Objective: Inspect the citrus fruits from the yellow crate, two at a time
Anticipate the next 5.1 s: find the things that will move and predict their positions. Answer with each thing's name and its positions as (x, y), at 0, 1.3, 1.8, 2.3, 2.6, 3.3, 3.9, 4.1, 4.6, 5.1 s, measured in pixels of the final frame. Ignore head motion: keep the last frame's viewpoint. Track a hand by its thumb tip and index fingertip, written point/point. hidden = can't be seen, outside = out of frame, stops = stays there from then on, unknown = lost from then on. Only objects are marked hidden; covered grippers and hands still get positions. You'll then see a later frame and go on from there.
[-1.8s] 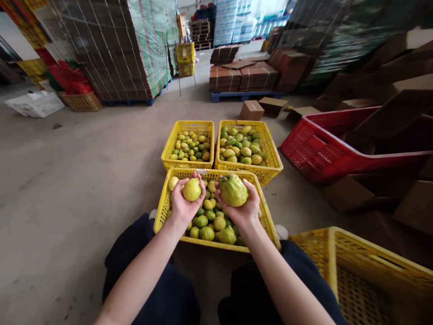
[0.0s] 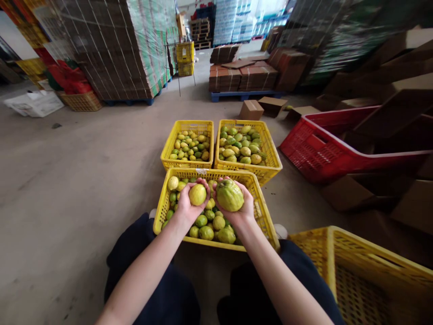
small yellow lemon: (198, 194) (201, 208) hidden hidden hidden hidden hidden hidden hidden hidden
large bumpy green-yellow citrus: (229, 196) (227, 199) (259, 198) (229, 216) (234, 192) hidden hidden hidden hidden hidden
large pale yellow citrus: (173, 183) (173, 183) (173, 183) (173, 183) (173, 183) (173, 183) (176, 185) (178, 186) (182, 188) (233, 204)
left hand: (198, 184)/(197, 179) (197, 200)/(200, 198) (192, 158)/(189, 153) (197, 222)/(196, 214) (188, 212)/(188, 204) (178, 200)/(178, 192) (174, 193)/(181, 182) (174, 189)/(180, 179) (190, 198)/(186, 179) (198, 203)/(197, 195)
right hand: (232, 183)/(230, 178) (234, 191)/(230, 189) (266, 192)/(264, 187) (236, 208)/(232, 209) (245, 184)/(239, 185) (213, 208)/(211, 207) (198, 248)/(192, 235) (198, 245)/(189, 232) (179, 223)/(175, 217) (234, 196)/(232, 194)

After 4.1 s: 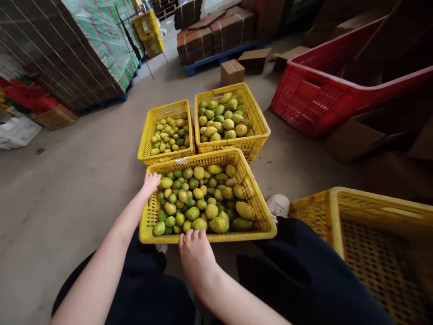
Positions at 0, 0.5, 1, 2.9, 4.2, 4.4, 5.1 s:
large pale yellow citrus: (148, 189) (144, 194) (199, 199) (186, 205) (173, 222) stops
half green, half yellow lemon: hidden hidden hidden (161, 201) (158, 207) (157, 208) (152, 210)
left hand: (157, 189)/(162, 176) (154, 203)/(151, 181) (171, 203)/(172, 193) (151, 180)/(162, 186) (156, 186)/(166, 195) (154, 186)/(164, 196) (151, 186)/(161, 198)
right hand: (180, 249)/(171, 235) (133, 242)/(140, 230) (202, 189)/(199, 186) (180, 187)/(182, 177) (173, 193)/(167, 199) (174, 189)/(165, 203) (176, 188)/(165, 204)

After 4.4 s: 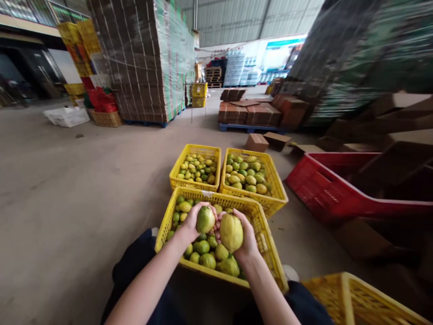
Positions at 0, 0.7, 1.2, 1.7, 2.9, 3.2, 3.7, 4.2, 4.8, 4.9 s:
large pale yellow citrus: (231, 232) (230, 232) (231, 232) (230, 231) (229, 219) (232, 221) (228, 221) stops
half green, half yellow lemon: (205, 219) (204, 219) (205, 220) (204, 220) (204, 211) (204, 211) (199, 211) stops
left hand: (207, 202)/(214, 212) (208, 201)/(214, 213) (210, 203)/(215, 214) (209, 204)/(215, 215) (201, 202)/(210, 203) (199, 202)/(207, 202) (196, 202)/(205, 202) (198, 196)/(204, 199) stops
right hand: (231, 210)/(222, 217) (230, 210)/(221, 217) (231, 211)/(222, 218) (230, 210)/(221, 217) (231, 207)/(225, 207) (234, 207)/(227, 209) (232, 210)/(225, 209) (228, 211)/(222, 210) (230, 207)/(221, 207) (230, 208)/(219, 207)

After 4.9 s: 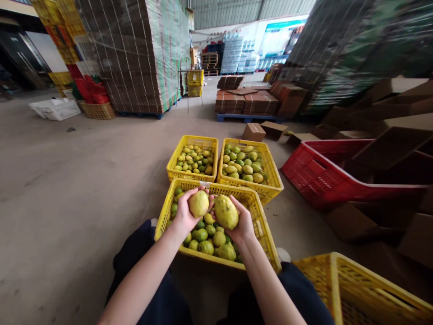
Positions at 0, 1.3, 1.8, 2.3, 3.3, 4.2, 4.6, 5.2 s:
right hand: (228, 198)/(217, 197) (228, 198)/(220, 194) (230, 198)/(222, 196) (227, 199)/(220, 198) (225, 199)/(220, 197) (225, 200)/(220, 199) (230, 205)/(222, 199) (234, 199)/(227, 195)

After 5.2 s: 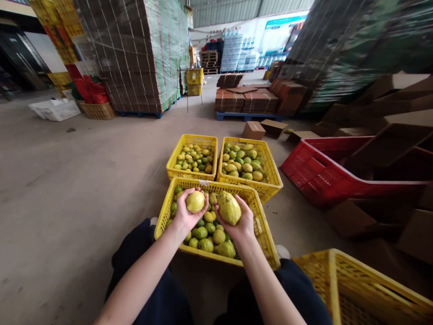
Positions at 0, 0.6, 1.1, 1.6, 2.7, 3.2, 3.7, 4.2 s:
large pale yellow citrus: (229, 208) (226, 209) (225, 209) (224, 210) (224, 210) (224, 211) (223, 211) (220, 203)
right hand: (233, 197)/(226, 193) (226, 197)/(224, 191) (227, 196)/(223, 192) (225, 197)/(223, 193) stops

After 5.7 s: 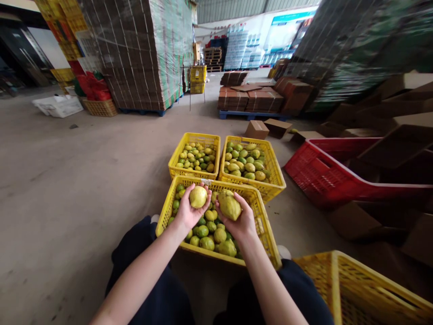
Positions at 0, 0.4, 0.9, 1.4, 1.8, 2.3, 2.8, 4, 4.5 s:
large pale yellow citrus: (229, 207) (229, 204) (228, 197) (226, 195) (225, 199) (226, 207) stops
half green, half yellow lemon: (198, 197) (199, 196) (202, 193) (205, 191) (205, 195) (206, 199) (197, 194) (200, 208) (195, 198)
left hand: (195, 185)/(201, 184) (193, 190)/(200, 188) (212, 197)/(199, 181) (212, 195)/(204, 181) (207, 190)/(209, 183) (201, 185)/(206, 188) (195, 181)/(200, 186) (200, 191)/(209, 196) (191, 185)/(201, 191)
right hand: (233, 195)/(229, 193) (233, 195)/(224, 195) (218, 201)/(233, 189) (220, 200)/(231, 186) (228, 194)/(229, 192) (230, 192)/(223, 192) (226, 192)/(222, 194) (222, 200)/(215, 199) (225, 198)/(219, 198)

